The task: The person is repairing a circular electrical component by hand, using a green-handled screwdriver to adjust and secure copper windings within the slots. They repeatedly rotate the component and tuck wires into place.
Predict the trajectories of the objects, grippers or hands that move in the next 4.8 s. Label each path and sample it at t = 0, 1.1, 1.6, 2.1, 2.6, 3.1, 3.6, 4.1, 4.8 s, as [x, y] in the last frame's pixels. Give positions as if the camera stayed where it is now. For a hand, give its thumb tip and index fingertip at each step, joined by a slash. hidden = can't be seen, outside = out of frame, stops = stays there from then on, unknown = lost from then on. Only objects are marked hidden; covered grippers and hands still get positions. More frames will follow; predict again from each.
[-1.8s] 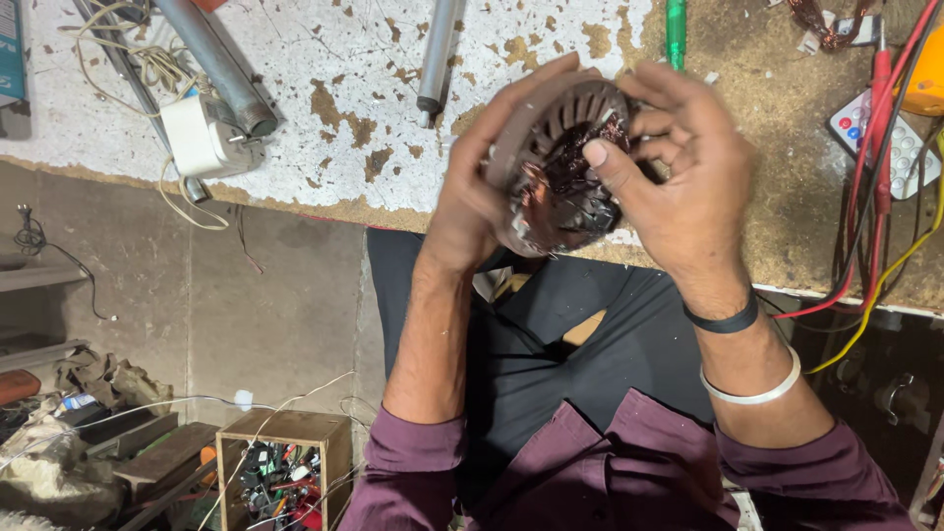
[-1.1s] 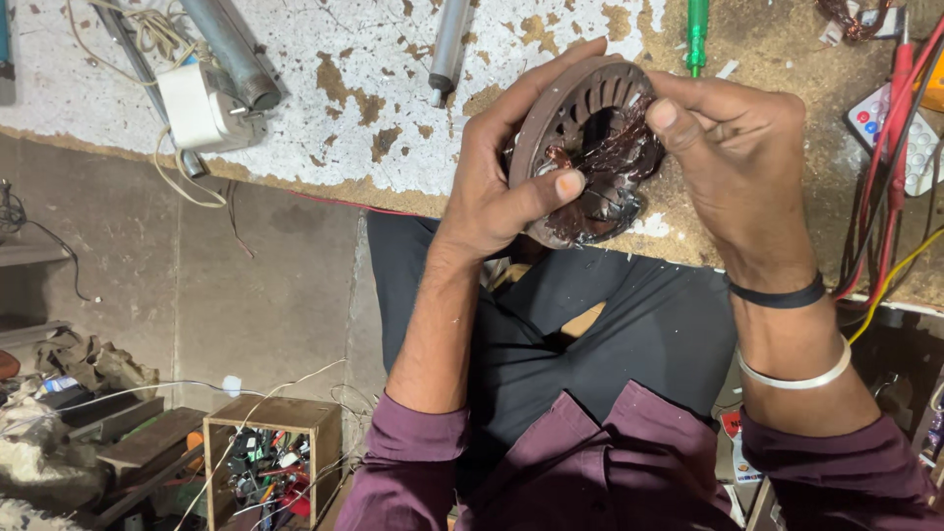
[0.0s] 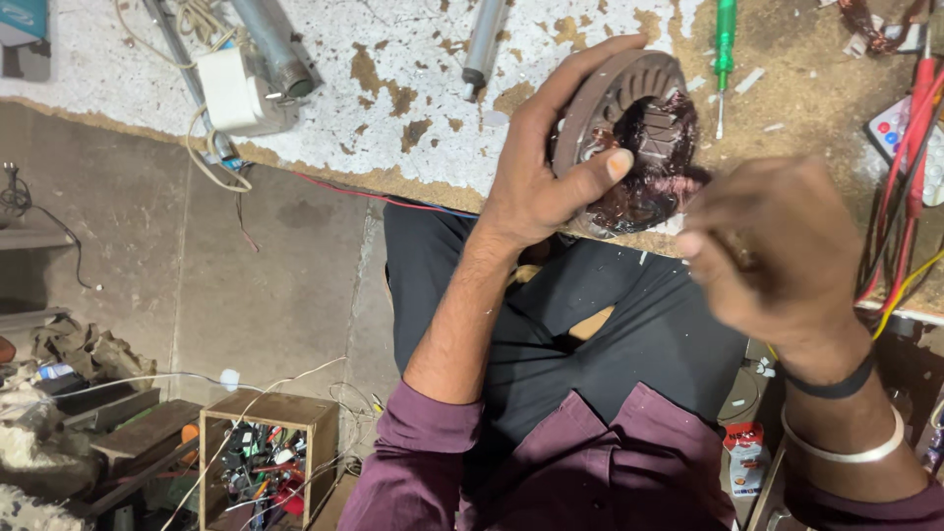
round motor stator with copper windings: [625, 142] [634, 145] [648, 145] stops
green-handled screwdriver: [724, 59] [724, 59] [746, 39] [868, 125] [779, 148] [800, 157] [807, 130] [765, 152] [890, 141]
left hand: [625, 168]/[624, 57] [632, 158]/[633, 53] [643, 165]/[648, 59] [643, 158]/[648, 58] [641, 156]/[642, 58] [641, 160]/[641, 61] [644, 170]/[644, 63] [659, 163]/[650, 59] [648, 152]/[642, 56]
right hand: [685, 226]/[704, 214] [677, 204]/[714, 135] [742, 55]/[766, 68] [820, 101]/[798, 112] [774, 127]/[743, 126] [782, 143]/[767, 136] [795, 116]/[761, 131] [724, 131]/[714, 130] [903, 115]/[825, 152]

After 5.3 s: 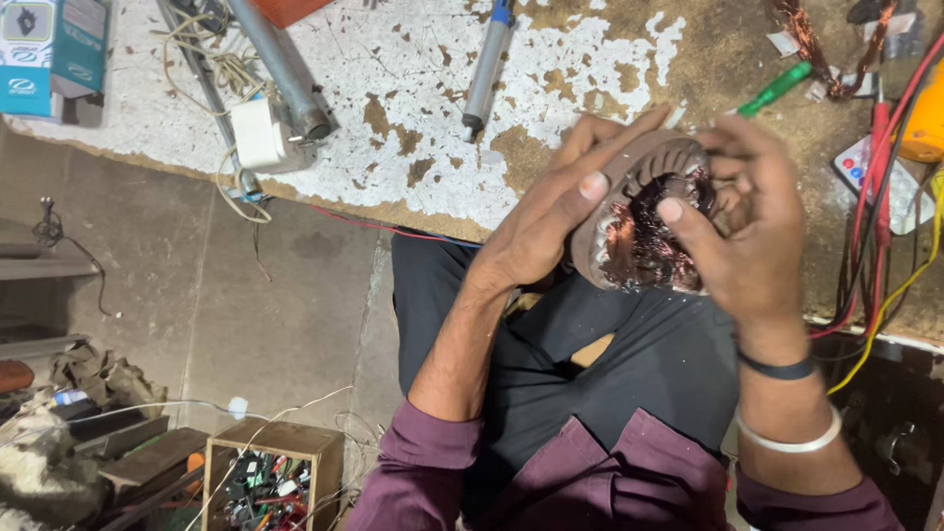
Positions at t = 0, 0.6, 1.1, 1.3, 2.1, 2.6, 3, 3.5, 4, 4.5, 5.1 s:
round motor stator with copper windings: [646, 211] [681, 196] [687, 211] [685, 197] [682, 174] [672, 168] [670, 182] [681, 181] [701, 184] [667, 175] [674, 173]
left hand: [591, 182]/[647, 123] [667, 138]/[664, 161] [699, 178]/[693, 176] [692, 161]/[689, 166] [626, 173]/[655, 162] [642, 175]/[674, 132] [668, 171]/[670, 159] outside outside [607, 191]/[668, 141] [670, 147]/[665, 109]
right hand: [670, 202]/[721, 122] [721, 169]/[772, 112] [713, 174]/[772, 113] [704, 170]/[757, 95] [702, 155]/[735, 94] [705, 157]/[735, 97] [698, 150]/[708, 108] [719, 156]/[732, 103] [731, 153]/[752, 91] [710, 156]/[744, 105] [704, 176]/[730, 120]

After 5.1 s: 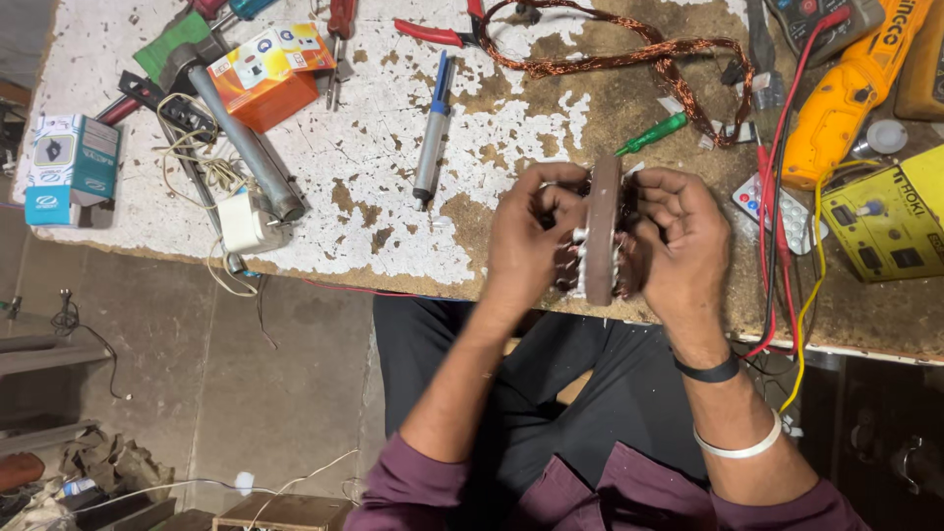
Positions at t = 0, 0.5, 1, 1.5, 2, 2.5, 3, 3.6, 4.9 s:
round motor stator with copper windings: [603, 230] [656, 256] [658, 250] [606, 240] [597, 234] [603, 229] [651, 215] [644, 213] [592, 232]
left hand: [593, 209]/[585, 180] [635, 231]/[612, 195] [640, 226]/[622, 216] [602, 242]/[585, 224] [610, 241]/[607, 220] [579, 206]/[582, 215] [658, 320]/[626, 226] [653, 307]/[610, 255] [599, 266]/[563, 173]
right hand: [632, 229]/[641, 183] [639, 224]/[644, 177] [643, 216]/[659, 177] [644, 212]/[649, 178] [636, 228]/[632, 216] [566, 294]/[629, 221] [623, 270]/[646, 213] [612, 280]/[650, 199] [557, 321]/[592, 234]

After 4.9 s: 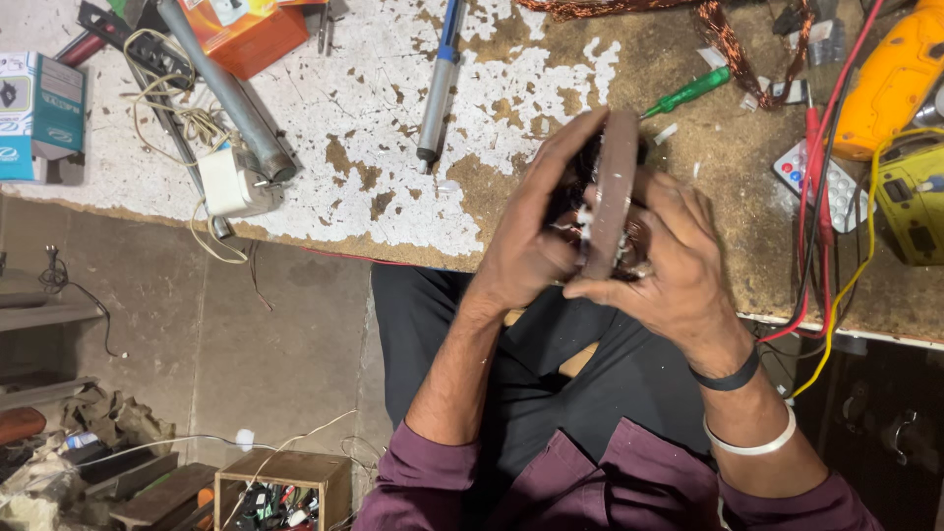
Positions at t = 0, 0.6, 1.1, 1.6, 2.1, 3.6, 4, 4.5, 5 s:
round motor stator with copper windings: [609, 198] [580, 175] [587, 186] [574, 172] [569, 180] [593, 182] stops
green-handled screwdriver: [674, 100] [667, 116] [646, 363] hidden hidden [706, 184] [684, 172] [730, 177] [718, 178]
left hand: [617, 240]/[578, 127] [580, 222]/[555, 113] [592, 236]/[559, 129] [576, 237]/[546, 123] [575, 230]/[540, 116] [598, 254]/[584, 124] stops
right hand: [565, 296]/[608, 199] [674, 137]/[670, 93] [660, 407]/[660, 354] [467, 501]/[481, 461] outside/[522, 502] [693, 172]/[686, 170] [683, 172]/[655, 164] [730, 169]/[711, 174] [713, 164]/[699, 168]

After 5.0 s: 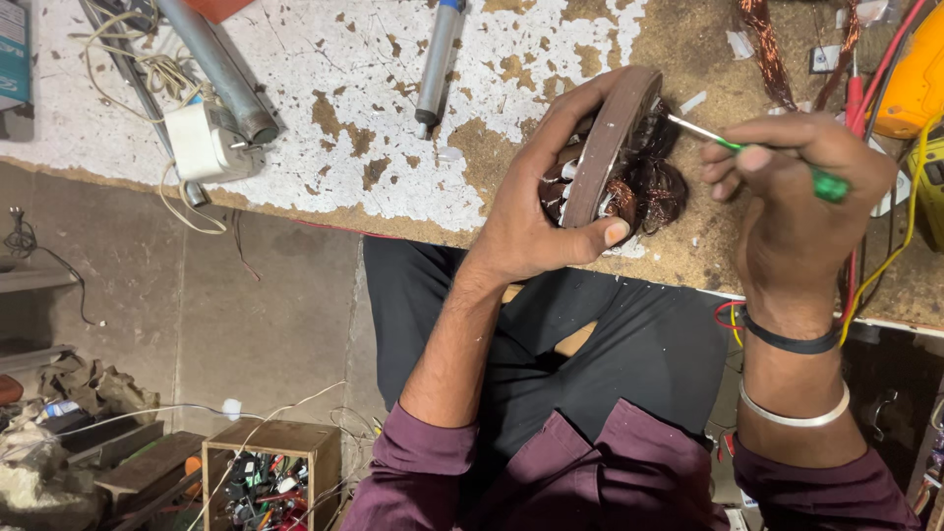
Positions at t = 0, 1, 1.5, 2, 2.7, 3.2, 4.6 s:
round motor stator with copper windings: [615, 152] [614, 155] [623, 154] [628, 163] [706, 171] [677, 186] [693, 172]
green-handled screwdriver: [757, 155] [757, 180] [714, 190] [664, 161] stops
left hand: [617, 233]/[608, 91] [622, 234]/[609, 91] [627, 239]/[613, 93] [648, 261]/[607, 89] [700, 297]/[656, 85] [649, 147]/[662, 102] [650, 159]/[637, 147]
right hand: [752, 139]/[733, 143] [760, 158]/[726, 173] [692, 178]/[663, 185] [705, 181]/[725, 162] [687, 218]/[683, 153] [656, 250]/[656, 153] [705, 213]/[692, 189]

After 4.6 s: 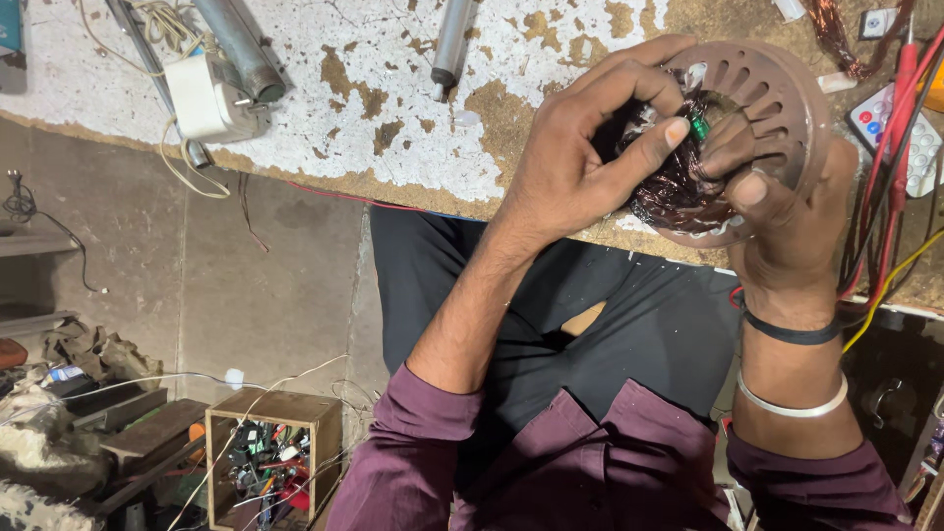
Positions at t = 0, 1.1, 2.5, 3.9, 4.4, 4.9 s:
round motor stator with copper windings: [726, 143] [662, 146] [685, 151] [672, 151] [670, 156] [623, 142]
left hand: [679, 130]/[665, 117] [623, 96]/[621, 121] [633, 98]/[634, 105] [610, 93]/[610, 122] [625, 105]/[616, 118] [573, 74]/[606, 71]
right hand: [740, 185]/[722, 163] [628, 204]/[633, 160] [663, 206]/[656, 160] [646, 114]/[687, 101] [655, 119]/[685, 115] [628, 138]/[648, 135]

